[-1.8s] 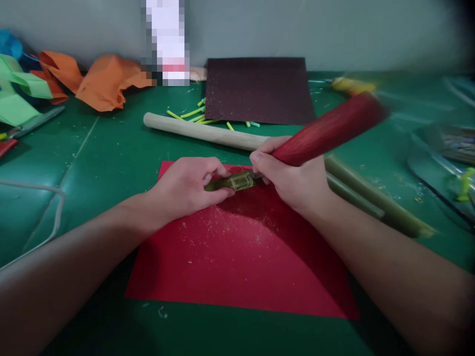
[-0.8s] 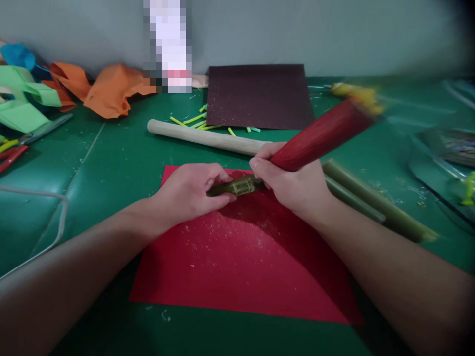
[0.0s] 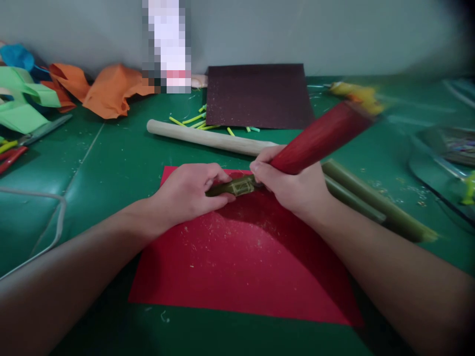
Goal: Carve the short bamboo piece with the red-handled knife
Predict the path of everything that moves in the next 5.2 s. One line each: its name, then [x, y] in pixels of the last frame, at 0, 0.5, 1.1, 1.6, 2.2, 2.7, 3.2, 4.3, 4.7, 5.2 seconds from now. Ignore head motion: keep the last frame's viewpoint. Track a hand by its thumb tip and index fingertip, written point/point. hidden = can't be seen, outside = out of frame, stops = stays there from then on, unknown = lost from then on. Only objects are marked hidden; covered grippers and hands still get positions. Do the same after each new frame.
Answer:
red-handled knife: [313, 144] [316, 142] [308, 147] [309, 145] [311, 147] [304, 150] [320, 143] [316, 144] stops

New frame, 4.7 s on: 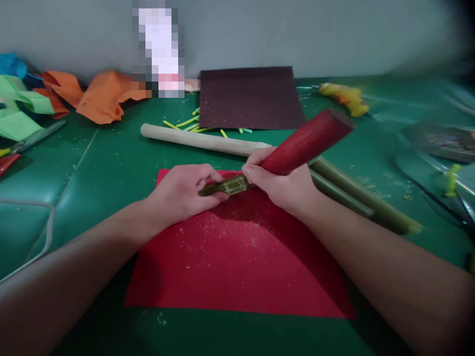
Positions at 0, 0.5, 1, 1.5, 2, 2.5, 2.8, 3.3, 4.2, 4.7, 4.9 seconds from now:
red-handled knife: [300, 146] [300, 147] [290, 153] [283, 157] [300, 147] [285, 158] [284, 157] [299, 147] [289, 153] [301, 144] [300, 145]
right hand: [244, 166]/[253, 179] [245, 166]/[254, 179] [242, 174]/[254, 184] [239, 176]/[250, 186] [244, 165]/[255, 178] [239, 178]/[251, 188] [239, 175]/[248, 183] [245, 168]/[255, 179] [241, 168]/[249, 178] [243, 163]/[253, 175] [243, 163]/[251, 177]

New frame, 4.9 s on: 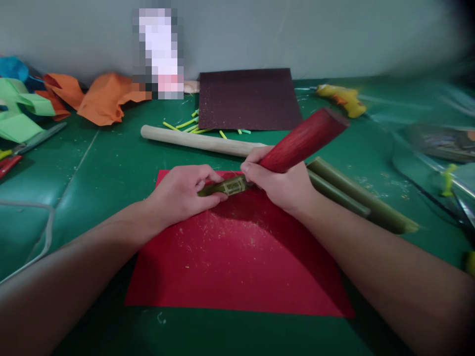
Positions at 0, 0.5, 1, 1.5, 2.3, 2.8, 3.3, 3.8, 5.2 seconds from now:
red-handled knife: [297, 145] [287, 154] [287, 155] [284, 155] [281, 157] [282, 156] [281, 156] [281, 157] [288, 153]
right hand: [242, 164]/[250, 177] [241, 174]/[251, 183] [240, 174]/[251, 183] [239, 175]/[251, 184] [238, 176]/[253, 185] [238, 175]/[252, 184] [238, 175]/[252, 184] [237, 177]/[253, 185] [240, 171]/[251, 180]

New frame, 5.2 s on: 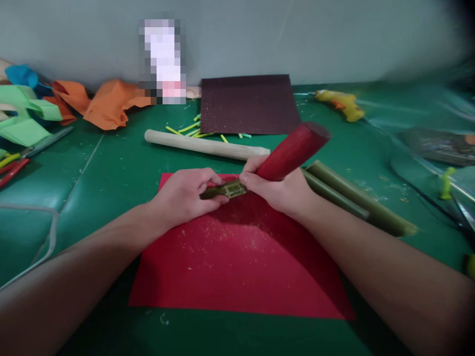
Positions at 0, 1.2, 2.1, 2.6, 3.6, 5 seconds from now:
red-handled knife: [287, 157] [283, 158] [301, 154] [292, 159] [299, 152] [280, 164]

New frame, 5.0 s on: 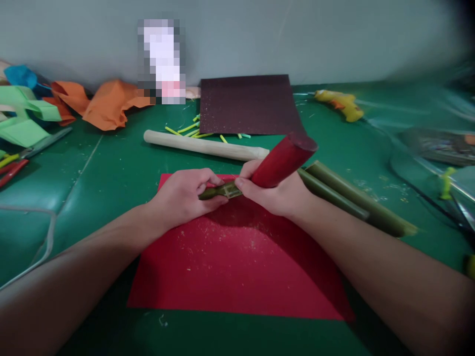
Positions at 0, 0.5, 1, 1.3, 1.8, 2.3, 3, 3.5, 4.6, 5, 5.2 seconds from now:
red-handled knife: [279, 164] [293, 155] [277, 163] [299, 151] [281, 162] [296, 151] [291, 157] [292, 154] [283, 158] [294, 154] [296, 152]
right hand: [236, 181]/[247, 190] [241, 169]/[251, 181] [235, 181]/[246, 189] [243, 163]/[253, 175] [237, 179]/[250, 188] [242, 168]/[252, 179] [239, 168]/[248, 177] [241, 171]/[251, 182] [238, 176]/[249, 184] [241, 165]/[249, 176] [241, 165]/[252, 178]

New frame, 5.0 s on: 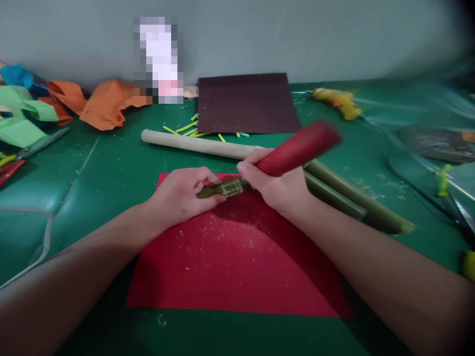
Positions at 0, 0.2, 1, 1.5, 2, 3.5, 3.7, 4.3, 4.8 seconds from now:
red-handled knife: [292, 152] [294, 151] [295, 149] [280, 157] [296, 148] [285, 150] [285, 149] [279, 153] [284, 157]
left hand: [223, 196]/[216, 189] [224, 197]/[217, 190] [223, 196]/[216, 189] [223, 196]/[216, 189] [223, 196]/[215, 190] [222, 196]/[216, 192] [222, 196]/[215, 191] [226, 193]/[208, 194] [228, 194]/[212, 197]
right hand: [239, 164]/[247, 175] [239, 164]/[250, 176] [240, 162]/[249, 173] [236, 175]/[248, 185] [240, 160]/[248, 170] [237, 162]/[247, 172] [238, 162]/[247, 172] [236, 163]/[244, 172] [240, 162]/[249, 174]

